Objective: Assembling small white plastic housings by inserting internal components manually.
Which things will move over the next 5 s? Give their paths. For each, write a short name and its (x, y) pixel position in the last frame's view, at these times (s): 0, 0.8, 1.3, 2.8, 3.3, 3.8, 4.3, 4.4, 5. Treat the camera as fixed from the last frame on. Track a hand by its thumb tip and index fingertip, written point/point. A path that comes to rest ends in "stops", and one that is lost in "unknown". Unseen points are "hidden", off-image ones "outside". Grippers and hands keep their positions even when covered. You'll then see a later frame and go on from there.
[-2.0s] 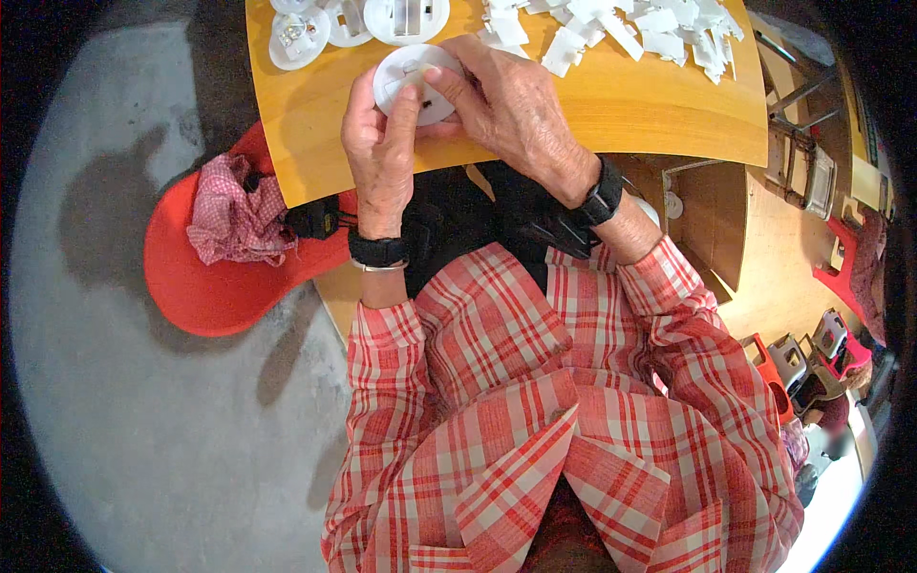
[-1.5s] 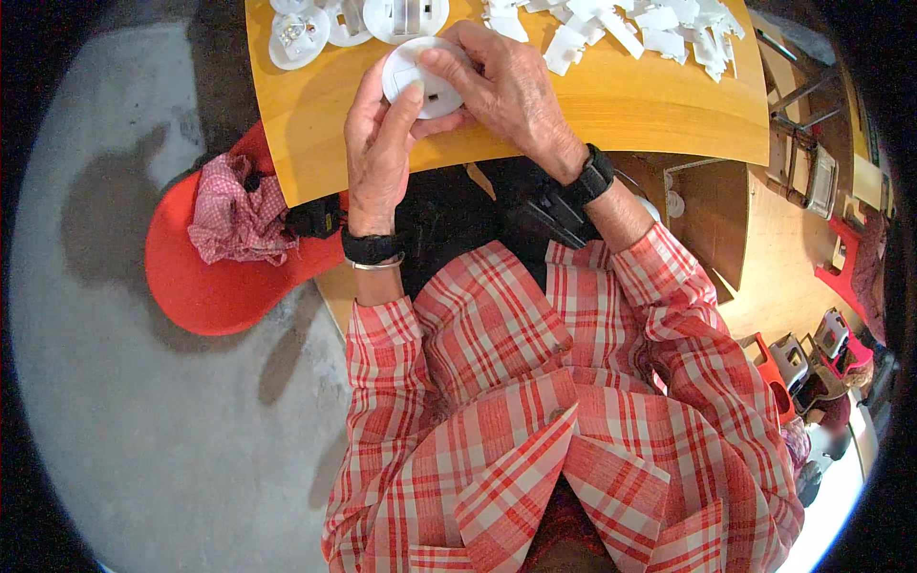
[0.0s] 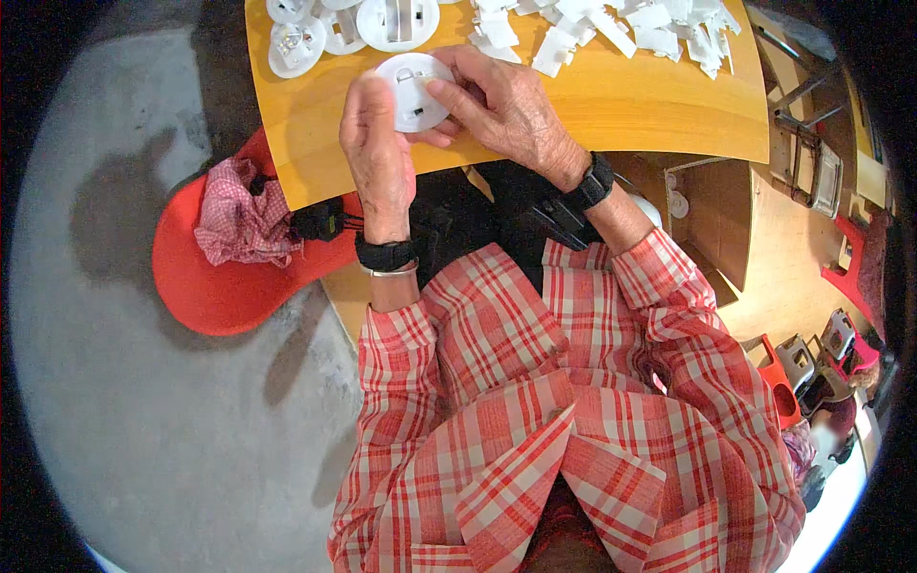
round white plastic housing: (413, 92) (420, 93) (515, 77) hidden hidden hidden hidden hidden hidden
round white plastic housing: (295, 47) (295, 47) (295, 47) (268, 79) (346, 61) (392, 84) (394, 83) (396, 80) (398, 93)
left hand: (386, 77)/(400, 67) (400, 88)/(407, 58) (330, 69)/(304, 59) (242, 97)/(267, 56) (286, 67)/(356, 26) (312, 75)/(408, 45) (333, 74)/(409, 49) (336, 75)/(405, 48) (323, 110)/(370, 60)
right hand: (432, 91)/(435, 63) (443, 89)/(447, 72) (551, 89)/(555, 66) (699, 208)/(699, 204) (743, 186)/(746, 183) (762, 159)/(763, 158) (744, 137)/(745, 136) (738, 134)/(741, 133) (657, 105)/(664, 96)

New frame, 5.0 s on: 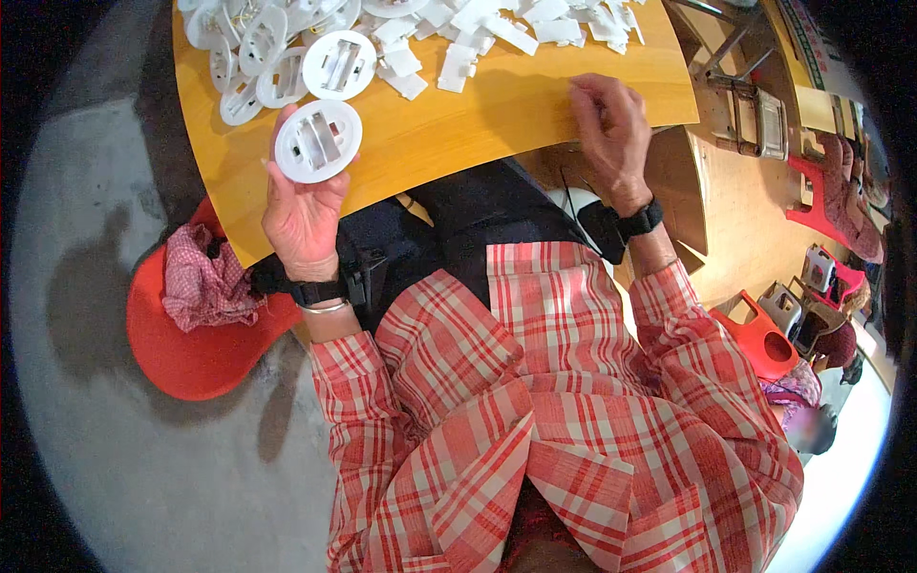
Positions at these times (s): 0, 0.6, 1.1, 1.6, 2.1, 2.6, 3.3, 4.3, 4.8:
small white plastic battery cover: (457, 67) (457, 67) (457, 67) (456, 80) (452, 88) (448, 92) (439, 93) (399, 146) (403, 151)
left hand: (255, 169)/(292, 112) (278, 173)/(294, 116) stops
right hand: (573, 95)/(578, 84) (480, 83)/(479, 52) (469, 92)/(498, 69) (474, 80)/(484, 71) (470, 82)/(475, 77) (462, 82)/(463, 78) (469, 91)/(440, 76) (438, 104)/(425, 90) (424, 143)/(398, 129)

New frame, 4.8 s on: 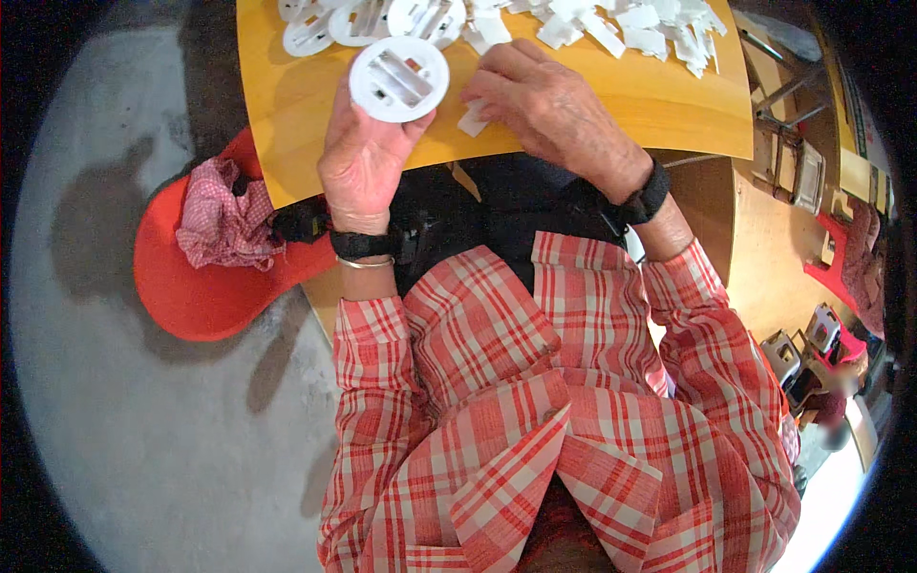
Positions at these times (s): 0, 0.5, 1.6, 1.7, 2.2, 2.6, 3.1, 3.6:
round white plastic housing: (398, 79) (407, 78) (416, 74) (417, 75) (420, 73) (422, 75) (445, 89) (442, 84)
small white plastic battery cover: (477, 116) (474, 68) (422, 73) (421, 73) (426, 70) (424, 75) (447, 88) (443, 82)
left hand: (354, 112)/(368, 54) (371, 115)/(362, 55) (391, 107)/(382, 53) (391, 108)/(381, 53) (391, 105)/(381, 52) (394, 109)/(382, 55) (419, 79)/(425, 54) (427, 84)/(426, 62)
right hand: (497, 114)/(476, 93) (495, 61)/(493, 54) (450, 53)/(465, 46) (449, 54)/(464, 47) (446, 69)/(449, 51) (444, 69)/(464, 51) (456, 67)/(459, 53) (454, 90)/(466, 60)

